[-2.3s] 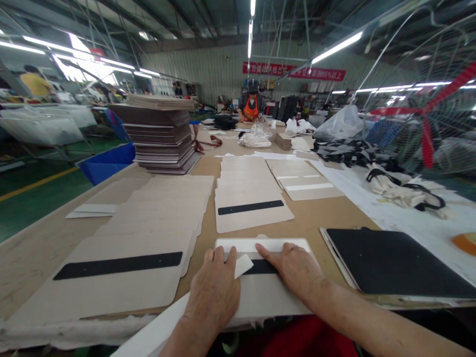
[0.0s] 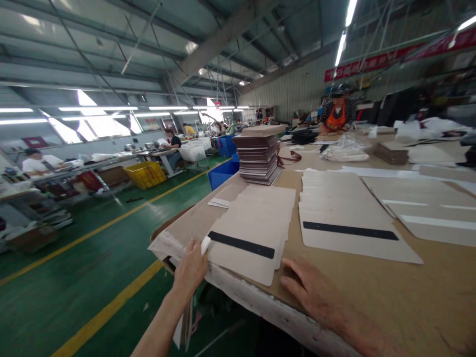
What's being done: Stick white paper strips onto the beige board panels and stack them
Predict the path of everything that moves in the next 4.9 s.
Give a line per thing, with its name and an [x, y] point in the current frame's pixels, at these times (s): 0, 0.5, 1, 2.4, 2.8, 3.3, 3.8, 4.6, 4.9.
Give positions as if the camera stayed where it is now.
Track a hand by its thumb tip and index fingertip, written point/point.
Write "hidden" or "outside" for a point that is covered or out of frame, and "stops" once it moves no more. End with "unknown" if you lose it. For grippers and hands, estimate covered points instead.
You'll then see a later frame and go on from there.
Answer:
bundle of white paper strips: [186, 312] [191, 310] [205, 279] outside outside [325, 356] [332, 316] [275, 316] [274, 314]
beige panel with black stripe: [239, 253] [238, 256] [266, 277] [396, 325] stops
white paper strip: hidden hidden hidden [338, 341] [340, 354] [342, 330] [389, 343] [395, 283] [368, 276]
left hand: [203, 250]/[204, 244] [204, 250]/[205, 243] [216, 280]/[214, 265] [362, 355]/outside [355, 318]/[371, 344] [346, 309]/[358, 335] outside/[355, 348] [324, 309]/[329, 297] [325, 311]/[329, 296]
right hand: [285, 279]/[280, 264] [268, 286]/[269, 272] [322, 314]/[323, 322] [371, 351]/[365, 350] [390, 331]/[376, 316] [386, 345]/[386, 337] [441, 338]/[421, 329] [344, 266]/[344, 264] [323, 263]/[322, 265]

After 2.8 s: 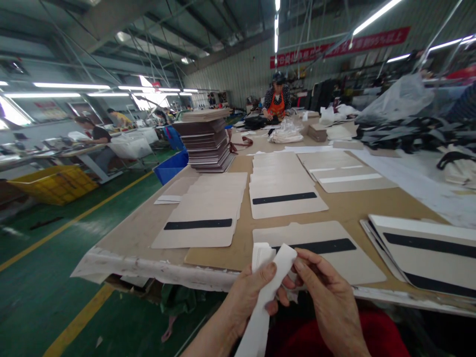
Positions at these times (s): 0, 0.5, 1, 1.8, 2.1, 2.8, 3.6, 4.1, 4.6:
bundle of white paper strips: [258, 317] [259, 299] [264, 268] [227, 288] [227, 286] [228, 287] [276, 261] stops
white paper strip: [268, 293] [270, 275] [297, 269] [307, 228] [294, 229] stops
left hand: [275, 262]/[289, 276] [272, 259]/[283, 274] [282, 285]/[281, 283] [266, 265]/[270, 255] [267, 267]/[270, 254] [271, 269]/[270, 253] [266, 266]/[269, 249] stops
right hand: [297, 262]/[293, 255] [295, 272]/[297, 267] [321, 254]/[314, 252] [277, 227]/[278, 226] [264, 231]/[264, 232] [261, 233]/[262, 234] [334, 227]/[334, 226] [335, 224]/[338, 220] [334, 223]/[335, 224]

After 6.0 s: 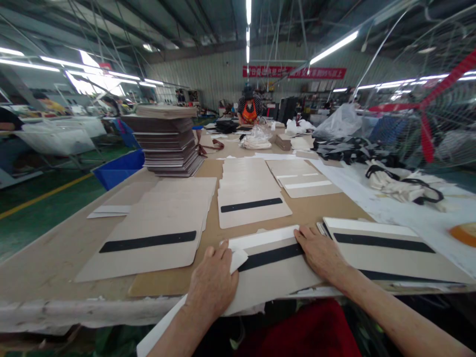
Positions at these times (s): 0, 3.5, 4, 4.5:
bundle of white paper strips: [175, 317] [304, 272] [308, 275] [310, 266]
beige panel with black stripe: [271, 268] [372, 244] [366, 243] [375, 233]
stack of black-backed panels: [387, 263] [371, 252] [366, 252] [373, 242]
left hand: [231, 266]/[232, 254] [338, 241]/[329, 241] [337, 244]/[329, 239] unknown
right hand: [308, 242]/[295, 233] [424, 241]/[427, 242] [406, 234]/[412, 243] [439, 234]/[436, 223]

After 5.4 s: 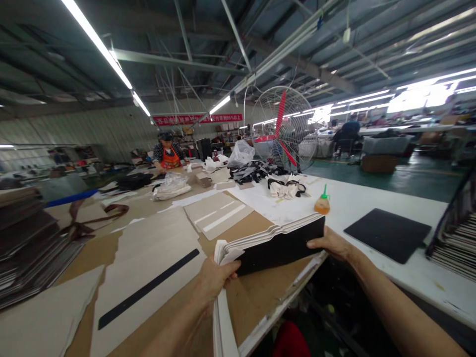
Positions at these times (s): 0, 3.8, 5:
right hand: [309, 245]/[301, 228] outside outside

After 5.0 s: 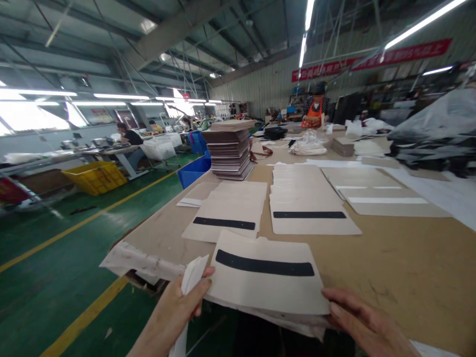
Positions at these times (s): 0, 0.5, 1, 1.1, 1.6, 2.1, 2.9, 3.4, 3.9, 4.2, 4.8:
bundle of white paper strips: [190, 283] [251, 297] [326, 315] [332, 323] [310, 339] [301, 310] [243, 290] [245, 290] [243, 288] [246, 282] [250, 275]
beige panel with black stripe: [264, 275] [334, 282] [352, 291] stops
white paper strip: hidden hidden hidden hidden [336, 321] outside [332, 252] [328, 251] [344, 254] [341, 256] [335, 255]
right hand: [333, 307]/[320, 295] outside/[461, 328] [350, 338]/[339, 297] [364, 337]/[349, 293] [388, 315]/[376, 316] outside/[471, 274] [308, 242]/[301, 241] [306, 243]/[299, 245] [362, 260]/[343, 246] [394, 266]/[398, 268] [394, 267]/[398, 268]

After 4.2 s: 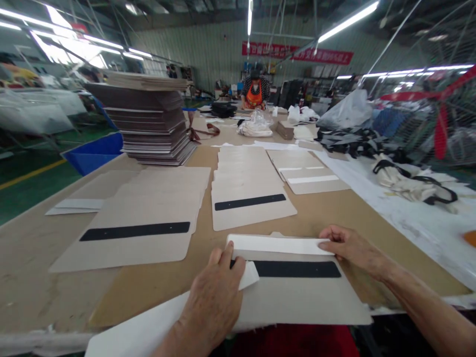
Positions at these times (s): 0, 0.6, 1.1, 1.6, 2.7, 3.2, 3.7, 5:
bundle of white paper strips: [167, 319] [175, 305] [174, 304] [174, 307] [162, 305] [203, 299] outside [175, 334]
beige panel with black stripe: [294, 283] [294, 283] [294, 283] [294, 283] [292, 288] [311, 262] [330, 237] [330, 237]
white paper strip: [281, 245] [277, 243] [277, 243] [272, 243] [285, 249] hidden hidden [406, 256]
beige panel with black stripe: [130, 242] [130, 242] [130, 242] [130, 242] [130, 242] [130, 242] [149, 241] [280, 306]
left hand: [235, 281]/[240, 270] [231, 281]/[238, 266] [232, 280]/[239, 271] [241, 272]/[247, 246] [232, 271]/[239, 252] [184, 314]/[201, 291] [82, 260]/[73, 255] [189, 349]/[192, 348]
right hand: [321, 244]/[323, 244] [320, 242]/[323, 242] [320, 242]/[322, 243] [310, 253]/[284, 234] [346, 286]/[342, 256] unknown

